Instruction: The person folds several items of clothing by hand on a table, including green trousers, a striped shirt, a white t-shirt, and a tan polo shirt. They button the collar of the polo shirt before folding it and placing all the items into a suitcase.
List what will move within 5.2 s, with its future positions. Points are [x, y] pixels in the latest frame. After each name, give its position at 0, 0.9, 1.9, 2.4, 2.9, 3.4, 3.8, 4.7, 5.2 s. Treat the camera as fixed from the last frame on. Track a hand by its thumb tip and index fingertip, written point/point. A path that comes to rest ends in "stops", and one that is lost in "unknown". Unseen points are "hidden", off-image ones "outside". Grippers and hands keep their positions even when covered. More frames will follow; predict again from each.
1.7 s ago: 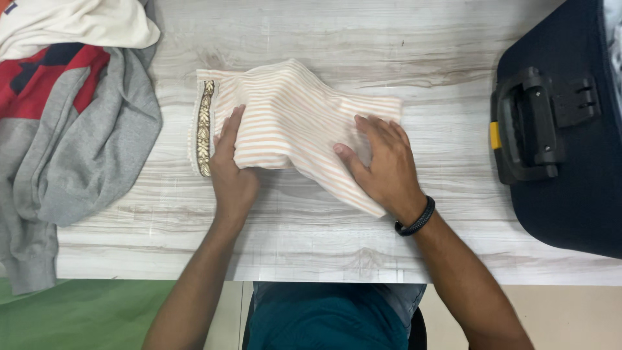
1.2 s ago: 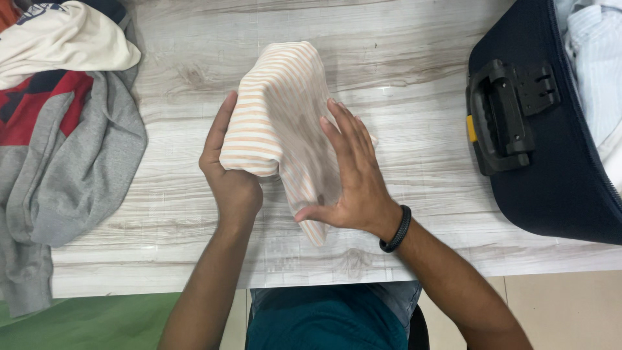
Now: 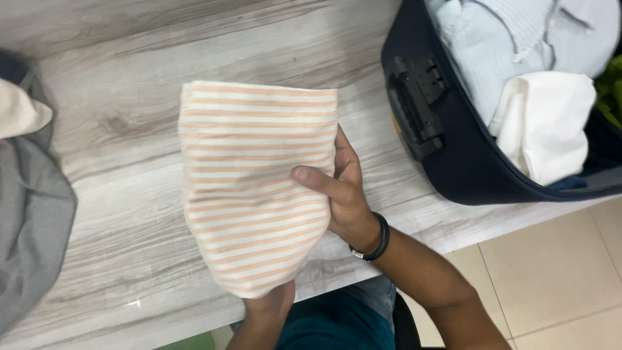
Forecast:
peach and white striped shirt: [259, 180] outside outside outside outside hidden hidden hidden hidden
white Puma t-shirt: [19, 109] [19, 109] [19, 109] [19, 109] [19, 109] [19, 109] [19, 109] [162, 131] [245, 144]
left hand: [243, 246]/[253, 207] outside [617, 109]/[619, 105] [589, 122]/[603, 112] [542, 110]/[549, 89] [197, 168]/[196, 161] [143, 173]/[129, 165] [102, 158]/[44, 151] [186, 186]/[169, 151]
right hand: [297, 172]/[300, 121] outside outside outside outside [282, 140]/[272, 91] [94, 194]/[69, 168] unknown

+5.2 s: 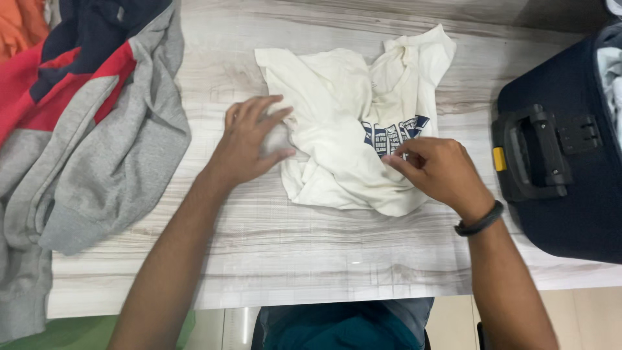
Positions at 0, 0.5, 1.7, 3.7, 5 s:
white Puma t-shirt: [352, 128] [345, 191] [346, 218] [379, 33] [332, 156]
left hand: [293, 152]/[287, 111] [297, 167]/[283, 169] [294, 173]/[300, 160] [188, 48]/[155, 39] [134, 172]/[130, 179]
right hand: [385, 169]/[397, 162] [373, 217]/[363, 197] [379, 170]/[365, 119] [514, 94]/[536, 70] [502, 208]/[502, 229]

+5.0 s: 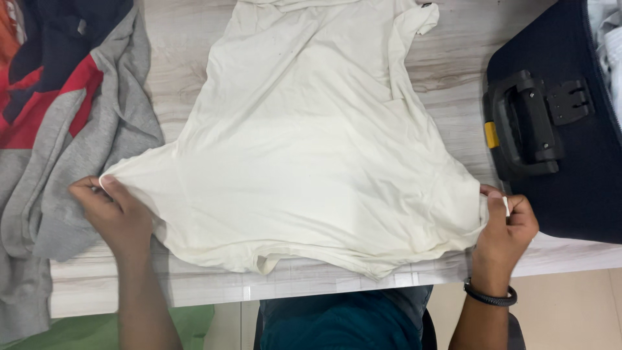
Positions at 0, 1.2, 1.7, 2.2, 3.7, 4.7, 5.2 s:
white Puma t-shirt: [306, 151] [326, 152] [331, 151] [331, 183] [339, 132] [358, 147] [353, 159]
left hand: [110, 179]/[108, 186] [226, 269]/[235, 250] [275, 228]/[268, 169] [232, 260]/[249, 235] [263, 133]/[274, 111] [319, 197]/[318, 173] [306, 132]/[316, 121]
right hand: [494, 195]/[492, 217] [436, 253]/[427, 235] [406, 225]/[406, 177] [454, 237]/[430, 218] [334, 145]/[356, 111] [387, 156]/[386, 121] [383, 163]/[379, 116]

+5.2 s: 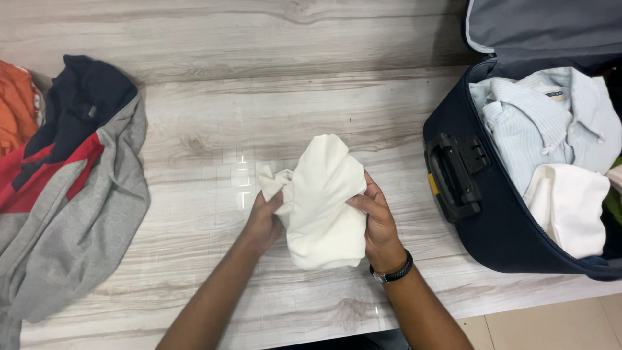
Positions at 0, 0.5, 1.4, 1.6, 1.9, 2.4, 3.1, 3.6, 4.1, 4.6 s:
white Puma t-shirt: [325, 202] [314, 216] [323, 203] [325, 200] [317, 200] [313, 205] [295, 214] [300, 210] [312, 231] [298, 215]
left hand: [283, 184]/[293, 174] [288, 190]/[282, 182] [283, 189]/[281, 175] [288, 195]/[278, 177] [269, 190]/[263, 177] [271, 203]/[266, 185] [274, 199]/[277, 180] [288, 221]/[280, 186] [295, 260]/[294, 183] [268, 217]/[256, 193]
right hand: [346, 202]/[339, 164] [329, 215]/[344, 203] [344, 200]/[357, 189] [353, 186]/[355, 164] [341, 186]/[339, 162] [328, 194]/[326, 178] [301, 215]/[307, 179] [320, 207]/[322, 177] [326, 251]/[324, 192] [319, 207]/[324, 183]

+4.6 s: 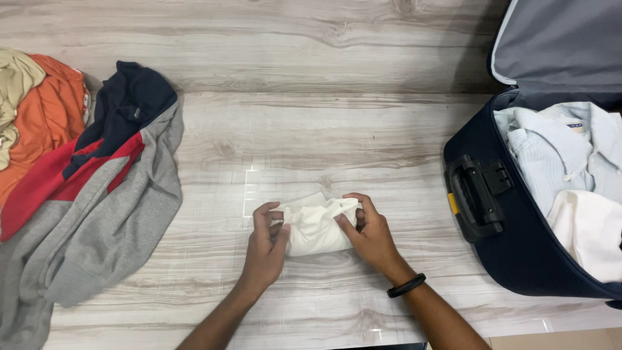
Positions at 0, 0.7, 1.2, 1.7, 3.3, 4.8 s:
white Puma t-shirt: [319, 226] [323, 223] [363, 245] [612, 262] hidden hidden
tan polo shirt: [15, 87] [15, 87] hidden hidden hidden outside
left hand: [290, 226]/[280, 203] [314, 253]/[310, 202] [350, 273]/[339, 220] [525, 284]/[524, 240] [431, 183]/[431, 164] [98, 190]/[72, 172]
right hand: [339, 218]/[344, 196] [325, 262]/[315, 216] [374, 262]/[375, 226] [573, 296]/outside unknown

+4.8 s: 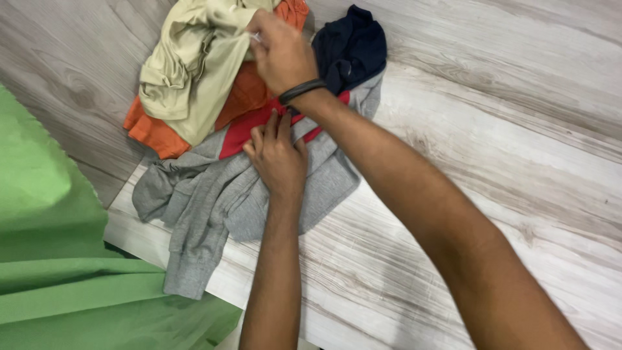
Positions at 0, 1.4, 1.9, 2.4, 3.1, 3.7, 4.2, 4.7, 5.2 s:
tan polo shirt: [194, 68] [607, 303] [569, 304] outside outside [569, 307] [545, 190] outside [502, 216]
left hand: [293, 138]/[283, 114] [553, 252]/[576, 211] [553, 280]/[549, 232] [483, 152]/[494, 137] [442, 147]/[459, 129] [442, 198]/[445, 198] [486, 37]/[443, 41] [527, 42]/[515, 37] [392, 263]/[378, 251]
right hand: [254, 40]/[253, 29] outside outside outside outside outside outside outside [621, 344]/outside

